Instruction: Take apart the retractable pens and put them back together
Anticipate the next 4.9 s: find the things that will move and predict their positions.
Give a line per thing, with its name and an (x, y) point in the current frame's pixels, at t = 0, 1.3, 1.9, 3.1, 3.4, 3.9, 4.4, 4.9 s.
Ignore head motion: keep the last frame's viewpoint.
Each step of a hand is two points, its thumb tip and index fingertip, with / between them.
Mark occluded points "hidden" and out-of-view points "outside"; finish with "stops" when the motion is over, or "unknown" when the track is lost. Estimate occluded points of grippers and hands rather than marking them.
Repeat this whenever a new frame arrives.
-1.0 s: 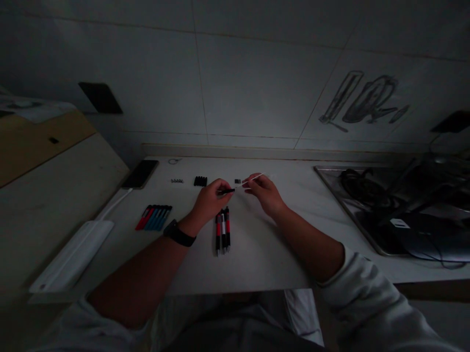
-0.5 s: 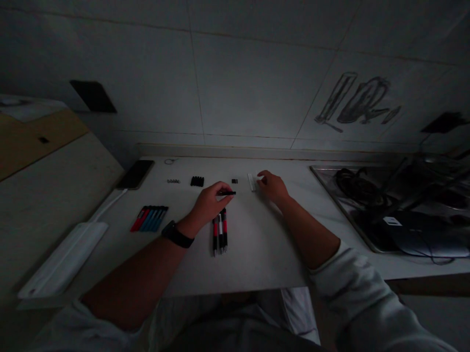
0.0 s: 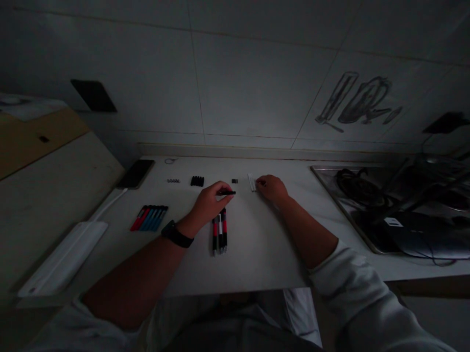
black pen grip section: (228, 193) (219, 180) (218, 178) (221, 180) (226, 182) (232, 185) stops
left hand: (232, 196)/(231, 193) (223, 181)/(222, 180) (220, 178)/(221, 179) (222, 184)/(219, 174) (226, 190)/(223, 176) (226, 188)/(225, 187) (223, 185)/(224, 186) (223, 185)/(223, 186)
right hand: (259, 184)/(256, 183) (245, 169)/(243, 170) (243, 180)/(241, 179) (226, 173)/(230, 179) (231, 180)/(234, 184) (240, 183)/(240, 190) (238, 184)/(239, 191) (236, 188)/(236, 187)

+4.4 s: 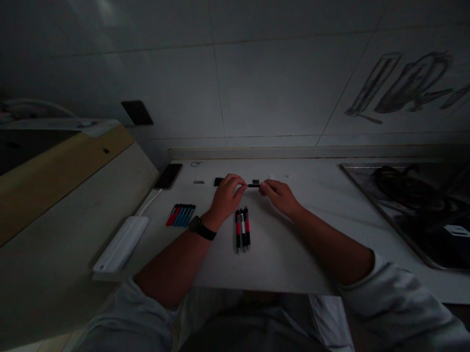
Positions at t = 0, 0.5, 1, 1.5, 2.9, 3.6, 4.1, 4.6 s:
black pen grip section: (253, 186) (253, 185) (257, 184) (261, 182) (267, 176) (243, 178) (228, 181) (228, 182)
silver pen tip: (245, 185) (245, 184) (244, 186) (193, 174) hidden hidden hidden hidden
left hand: (245, 186)/(246, 186) (245, 186)/(245, 186) (246, 185)/(246, 188) (193, 175)/(196, 174) (198, 181)/(205, 176) (213, 180)/(214, 174) (210, 179)/(208, 168) (210, 179)/(208, 167)
right hand: (260, 185)/(260, 192) (258, 189)/(258, 187) (262, 186)/(259, 184) (264, 185)/(261, 182) (269, 179)/(269, 175) (245, 175)/(244, 172) (231, 180)/(231, 178) (233, 177)/(233, 177)

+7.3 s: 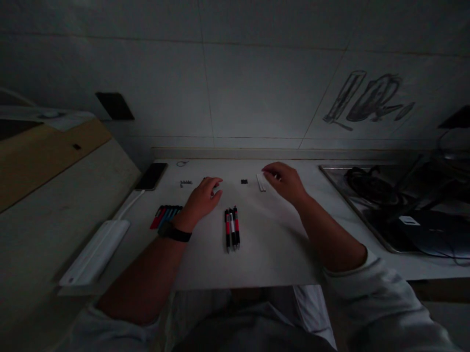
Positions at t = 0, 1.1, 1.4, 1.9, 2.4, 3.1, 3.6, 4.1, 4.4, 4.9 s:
red retractable pen: (236, 226) (248, 224) (244, 203) (236, 190) (237, 189) (234, 188) (235, 189) (234, 190) stops
left hand: (220, 192)/(223, 182) (221, 194)/(225, 185) (229, 200)/(231, 189) (225, 191)/(226, 189) stops
right hand: (266, 173)/(263, 172) (242, 221)/(247, 215) (248, 207)/(245, 201) (248, 193)/(247, 191) (250, 189)/(250, 193) (248, 190)/(247, 189) (249, 192)/(249, 192) (250, 190)/(249, 195) stops

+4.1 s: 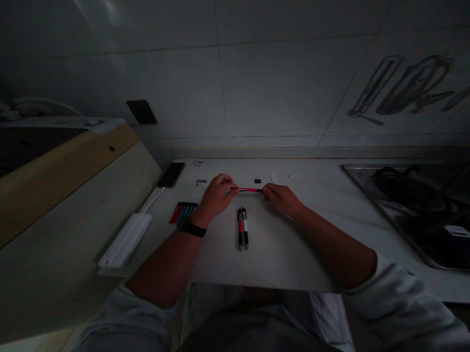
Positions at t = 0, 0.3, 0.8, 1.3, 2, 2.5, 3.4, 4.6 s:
red retractable pen: (248, 190) (247, 192) (245, 191) (239, 180) (233, 189) (206, 204) (195, 214) (198, 210)
black pen grip section: (264, 191) (264, 192) (263, 192) (272, 185) (275, 188) (274, 188) (276, 190) (245, 194)
white ink refill: hidden hidden hidden (257, 183) (257, 185) (259, 188) (258, 189) (269, 183)
left hand: (237, 190)/(238, 189) (238, 191)/(239, 190) (238, 191)/(239, 190) (232, 182)/(232, 179) (233, 188)/(231, 186) (210, 195)/(208, 192) (201, 206)/(201, 205) (244, 199)/(243, 196)
right hand: (264, 190)/(263, 195) (261, 193)/(262, 196) (262, 192)/(260, 196) (266, 187)/(265, 189) (268, 188)/(266, 190) (268, 189)/(266, 190) (266, 189)/(264, 190) (266, 182)/(268, 184)

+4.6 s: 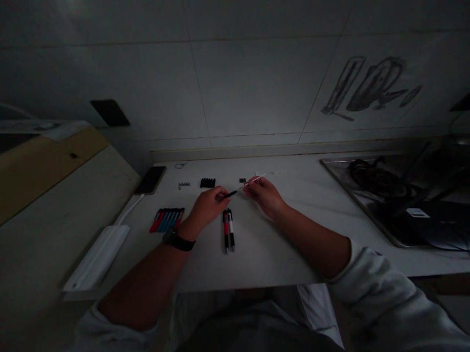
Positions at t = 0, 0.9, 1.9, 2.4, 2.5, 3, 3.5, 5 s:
black pen grip section: (230, 195) (227, 190) (226, 188) (225, 187) (224, 186) (220, 182) (217, 178) (207, 173)
white ink refill: (252, 182) (265, 178) (262, 182) stops
left hand: (229, 199)/(228, 197) (229, 195)/(224, 191) (227, 193)/(223, 189) (228, 192)/(223, 188) (228, 191)/(222, 187) (224, 187)/(219, 183) (221, 184)/(218, 183) (210, 177)/(210, 179)
right hand: (249, 182)/(252, 182) (269, 174)/(271, 164) (267, 181)/(264, 180) (268, 179)/(264, 177) (260, 179)/(257, 176) (226, 183)/(227, 184) (251, 175)/(250, 175) (234, 186)/(229, 186)

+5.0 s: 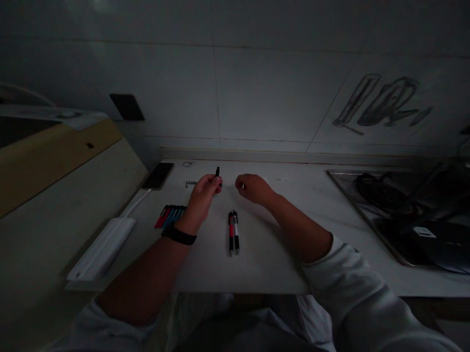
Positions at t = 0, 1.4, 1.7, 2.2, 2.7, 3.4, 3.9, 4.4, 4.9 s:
black pen grip section: (217, 174) (223, 177) (224, 178) (229, 184) (237, 198) (242, 196) stops
left hand: (220, 178)/(219, 180) (225, 182)/(224, 184) (227, 184)/(225, 185) (232, 189)/(229, 188) (236, 201)/(236, 199) (236, 198)/(237, 197) (234, 194)/(233, 195) stops
right hand: (241, 189)/(236, 188) (292, 181)/(290, 180) (293, 183)/(290, 181) (282, 158)/(282, 156) (241, 202)/(241, 201) (247, 194)/(248, 203) (243, 199)/(244, 192) (246, 195)/(246, 200) (246, 196)/(246, 193)

